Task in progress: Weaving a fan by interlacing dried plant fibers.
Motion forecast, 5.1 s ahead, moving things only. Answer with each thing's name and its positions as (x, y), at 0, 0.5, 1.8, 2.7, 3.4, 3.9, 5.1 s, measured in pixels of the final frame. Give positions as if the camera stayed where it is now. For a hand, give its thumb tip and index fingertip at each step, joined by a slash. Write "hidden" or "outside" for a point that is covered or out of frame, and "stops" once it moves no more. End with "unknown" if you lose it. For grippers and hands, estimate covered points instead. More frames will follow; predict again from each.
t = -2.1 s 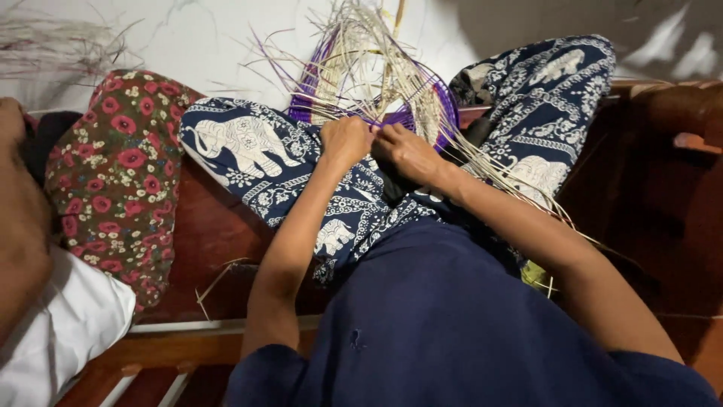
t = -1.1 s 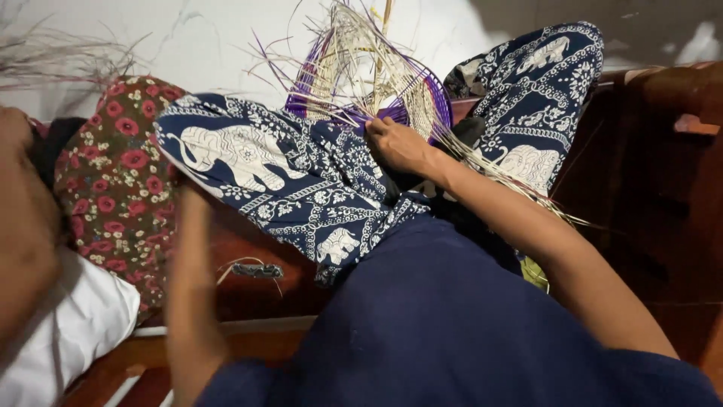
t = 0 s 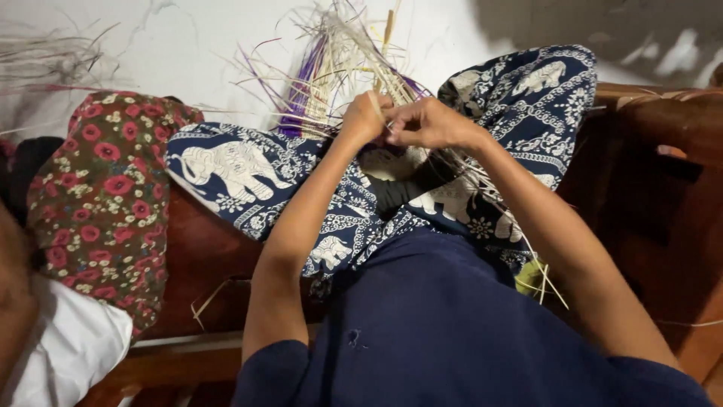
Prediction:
left hand: (391, 104)/(391, 121) (382, 117)/(396, 108) (398, 116)/(394, 108) (398, 116)/(392, 121) (392, 113)/(397, 112) (405, 112)/(392, 123) (402, 114)/(397, 127)
right hand: (395, 129)/(394, 134) (402, 95)/(409, 115) (412, 124)/(420, 122) (414, 112)/(425, 124) (396, 96)/(407, 91) (415, 118)/(420, 126) (422, 122)/(431, 118)

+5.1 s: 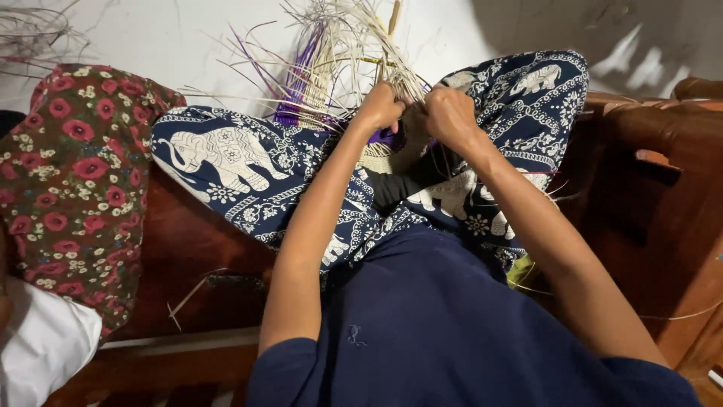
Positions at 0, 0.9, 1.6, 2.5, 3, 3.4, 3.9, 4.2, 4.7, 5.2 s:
left hand: (408, 106)/(401, 119) (396, 109)/(392, 84) (402, 99)/(402, 93) (399, 94)/(406, 95) (403, 90)/(405, 90) (406, 88)/(405, 96) (417, 99)/(408, 101) (404, 97)/(404, 98) (409, 97)/(410, 110) (413, 87)/(411, 97)
right hand: (424, 116)/(433, 113) (445, 85)/(449, 103) (428, 101)/(423, 93) (415, 81)/(422, 89) (412, 89)/(412, 84) (412, 90)/(420, 90) (429, 103)/(440, 104) (421, 81)/(424, 83) (432, 97)/(440, 102) (418, 85)/(432, 90)

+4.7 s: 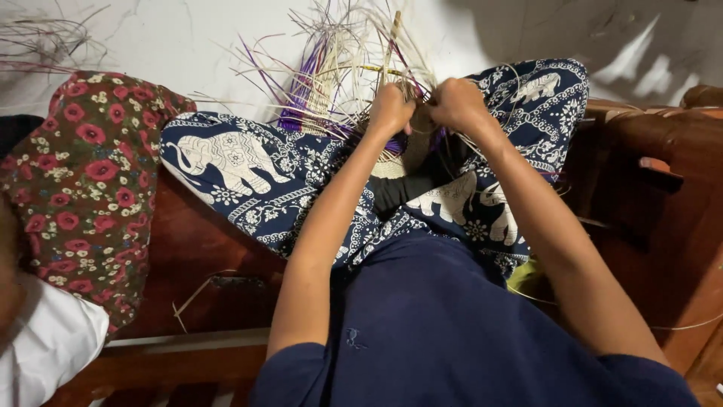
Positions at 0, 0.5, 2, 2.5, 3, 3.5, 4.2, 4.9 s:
purple and cream woven fiber fan: (359, 104) (359, 104) (362, 104) (364, 100) (375, 97) (371, 113) (366, 109) (370, 106)
left hand: (408, 105)/(408, 118) (412, 95)/(410, 105) (417, 97)/(409, 114) (404, 65)/(404, 79) unknown
right hand: (429, 105)/(437, 110) (414, 94)/(428, 99) (425, 84)/(430, 87) (428, 101)/(434, 87) (466, 128)/(465, 121) (541, 306)/(531, 287) (434, 90)/(431, 92) (496, 31)/(490, 31)

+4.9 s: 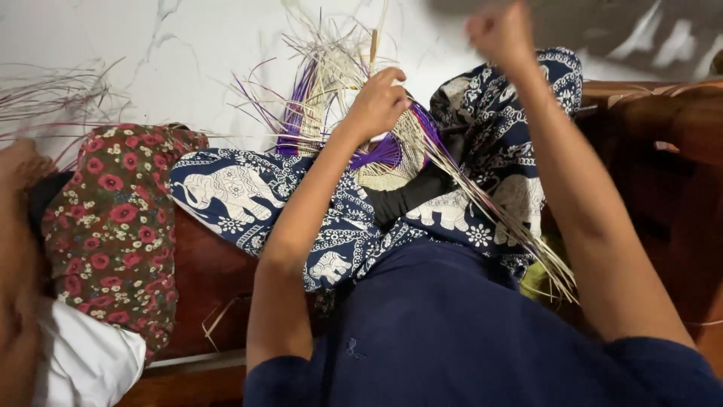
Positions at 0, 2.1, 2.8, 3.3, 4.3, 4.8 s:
left hand: (412, 100)/(406, 107) (407, 84)/(409, 97) (410, 110)/(405, 108) (415, 90)/(418, 93) (401, 89)/(408, 99) (406, 109)/(402, 110)
right hand: (474, 32)/(467, 32) (447, 112)/(429, 102) (422, 113)/(414, 107) unknown

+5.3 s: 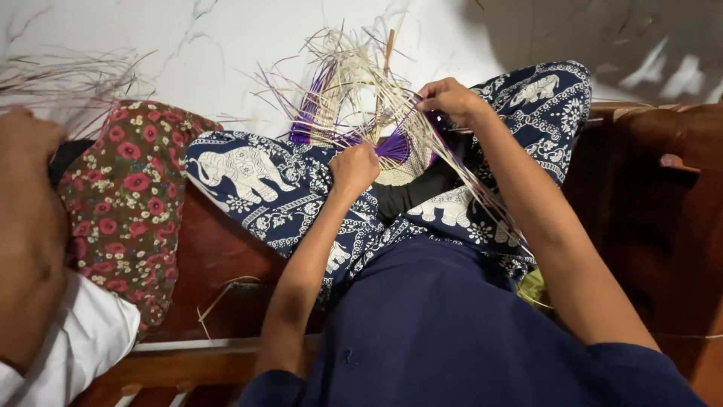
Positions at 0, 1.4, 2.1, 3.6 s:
left hand: (374, 156)/(372, 161) (138, 146)/(180, 126) (316, 279)/(308, 284) (388, 127)/(390, 114)
right hand: (417, 105)/(415, 102) (383, 174)/(387, 172) (392, 151)/(387, 138) (398, 125)/(413, 135)

